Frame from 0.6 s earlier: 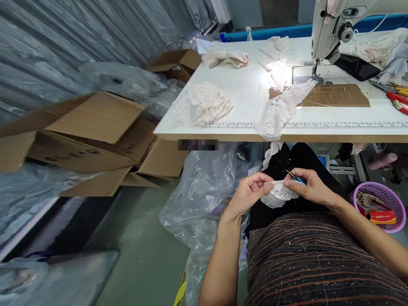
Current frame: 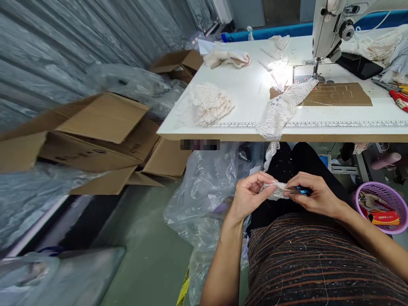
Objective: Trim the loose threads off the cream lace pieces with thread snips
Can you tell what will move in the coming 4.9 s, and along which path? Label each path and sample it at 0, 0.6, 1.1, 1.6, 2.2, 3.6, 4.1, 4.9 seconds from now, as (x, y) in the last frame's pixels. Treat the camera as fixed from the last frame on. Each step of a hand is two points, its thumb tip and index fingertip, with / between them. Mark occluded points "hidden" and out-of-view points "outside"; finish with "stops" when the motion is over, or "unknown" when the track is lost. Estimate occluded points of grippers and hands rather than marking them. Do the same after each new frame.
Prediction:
blue thread snips: (300, 191) (305, 187) (302, 187) (300, 183) (297, 177) (296, 190) hidden hidden
chain of cream lace pieces: (279, 113) (279, 113) (279, 113) (279, 113) (279, 113) (277, 128) (274, 133) (286, 121)
left hand: (277, 186)/(273, 187) (278, 187)/(268, 173) (277, 189)/(274, 174) (276, 181)/(270, 167) (275, 177)/(271, 165) (279, 183)/(279, 183) (281, 188)/(285, 188) (280, 191)/(284, 189)
right hand: (287, 192)/(285, 195) (288, 187)/(290, 188) (290, 185)/(286, 183) (288, 182)/(284, 180) (284, 179)/(286, 179) (282, 194)/(283, 201) (299, 162)/(290, 159) (285, 168)/(286, 183)

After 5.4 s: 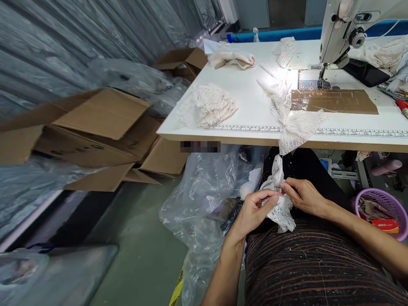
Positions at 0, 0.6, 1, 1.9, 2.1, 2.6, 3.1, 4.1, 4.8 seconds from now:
blue thread snips: hidden hidden hidden (298, 169) (296, 192) hidden hidden (321, 163) (295, 188)
stack of cream lace pieces: (278, 206) (278, 199) (277, 201) (277, 195) (275, 197) (278, 201) (277, 196) (278, 196) (280, 201)
chain of cream lace pieces: (291, 126) (291, 123) (291, 123) (292, 122) (291, 132) (281, 113) stops
left hand: (283, 197)/(284, 200) (282, 190)/(283, 194) (283, 190)/(281, 196) (281, 175)/(281, 170) (281, 192)/(282, 173) (281, 188)/(280, 188) (281, 186)/(280, 188) (274, 196)/(273, 178) (279, 196)/(278, 199)
right hand: (279, 186)/(285, 197) (285, 182)/(290, 192) (280, 184)/(287, 195) (288, 168)/(283, 169) (286, 193)/(280, 196) (287, 177)/(288, 194) (282, 179)/(285, 192) (305, 167)/(307, 170) (280, 195)/(282, 197)

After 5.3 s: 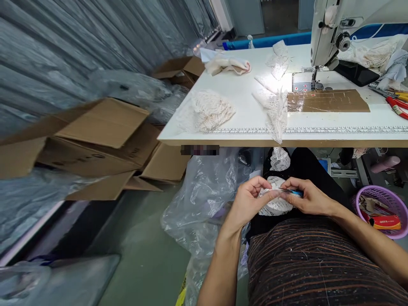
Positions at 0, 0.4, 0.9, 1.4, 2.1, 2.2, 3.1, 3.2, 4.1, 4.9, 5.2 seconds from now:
blue thread snips: (292, 193) (293, 191) (293, 192) (294, 193) (294, 197) (295, 196) (294, 182) (296, 183) hidden (304, 192) (301, 191)
stack of cream lace pieces: (275, 197) (274, 197) (273, 199) (273, 200) (273, 200) (273, 200) (271, 205) (272, 200) (272, 200) (277, 205) (279, 200)
chain of cream lace pieces: (275, 111) (275, 111) (275, 111) (275, 111) (275, 111) (275, 111) (275, 111) (275, 111) (276, 111) (282, 123) (279, 124)
left hand: (282, 191)/(271, 190) (274, 191)/(267, 179) (272, 192)/(272, 192) (277, 197)/(274, 194) (273, 199)/(266, 201) (274, 197)/(263, 199) (270, 199)/(266, 184) (268, 191)/(262, 178) (277, 173)/(276, 176) (282, 200)/(279, 205) (281, 189)/(282, 177)
right hand: (279, 196)/(278, 196) (279, 193)/(275, 196) (286, 190)/(274, 190) (285, 192)/(275, 192) (286, 196)/(273, 195) (284, 195)/(272, 196) (281, 186)/(282, 193) (284, 182)/(284, 183) (292, 158)/(286, 160) (286, 195)/(285, 198) (286, 194)/(288, 201)

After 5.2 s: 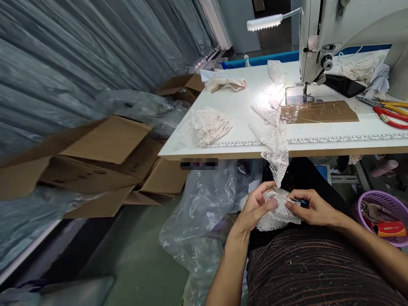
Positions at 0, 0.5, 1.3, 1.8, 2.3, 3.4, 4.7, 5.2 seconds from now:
blue thread snips: (297, 201) hidden hidden hidden hidden (300, 207) (323, 134) (349, 108)
cream lace piece: hidden hidden hidden hidden hidden (281, 215) (286, 202) (282, 205)
left hand: (278, 200)/(279, 187) (276, 198)/(278, 198) (277, 195)/(276, 199) (276, 194)/(275, 199) (277, 186)/(273, 186) (280, 194)/(282, 197) (281, 190)/(282, 192) (278, 192)/(274, 204)
right hand: (282, 205)/(285, 212) (283, 186)/(287, 202) (273, 189)/(279, 200) (275, 189)/(284, 201) (288, 180)/(287, 189) (287, 212)/(284, 210) (315, 137)/(314, 131) (274, 213)/(276, 200)

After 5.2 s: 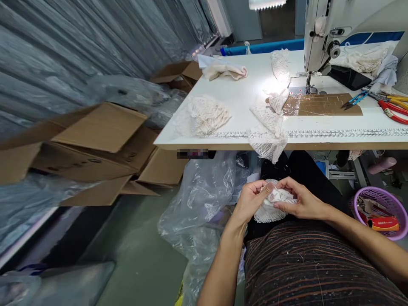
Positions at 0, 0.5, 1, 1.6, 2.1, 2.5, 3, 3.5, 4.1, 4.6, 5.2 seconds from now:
cream lace piece: (280, 197) (282, 205) (276, 201) (270, 204) (289, 206) (284, 201) (302, 182) (313, 189) (318, 190) (322, 185) (310, 183)
left hand: (277, 184)/(272, 196) (280, 198)/(275, 197) (255, 190)/(253, 180) (269, 184)/(266, 176) (283, 191)/(284, 185) (283, 192)/(285, 188) (288, 180)/(289, 173) (302, 181)/(298, 172) (306, 186)/(302, 176) (298, 183)/(296, 172) (272, 180)/(275, 182)
right hand: (273, 205)/(275, 193) (278, 189)/(280, 196) (275, 186)/(277, 191) (276, 198)/(261, 181) (287, 187)/(285, 183) (291, 206)/(286, 201) (313, 182)/(309, 177) (320, 181)/(312, 179) (325, 179)/(321, 179) (322, 172)/(315, 171) (310, 178)/(310, 178)

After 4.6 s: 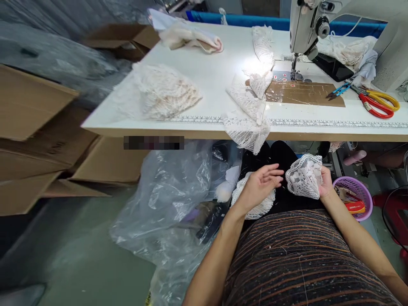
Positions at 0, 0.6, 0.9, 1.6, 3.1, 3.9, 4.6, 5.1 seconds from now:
blue thread snips: (340, 90) (340, 90) (340, 90) (340, 90) (338, 92) (290, 152) (273, 184) (260, 177)
chain of cream lace pieces: (249, 111) (249, 111) (249, 111) (249, 111) (248, 111) (240, 111) (249, 114) (249, 116)
cream lace piece: (305, 177) (294, 175) (295, 176) (292, 177) hidden hidden hidden hidden
left hand: (281, 176)/(279, 165) (253, 174)/(257, 175) (253, 173)/(253, 172) (257, 174)/(254, 175) (260, 150)/(256, 152) (245, 215)/(259, 215) (259, 186)/(268, 173) (258, 182)/(261, 182)
right hand: (305, 164)/(299, 164) (293, 170)/(293, 170) (298, 170)/(298, 168) (288, 170)/(286, 170) (331, 100)/(332, 82) (281, 163)/(284, 152) (258, 193)/(271, 200) (258, 172)/(268, 188)

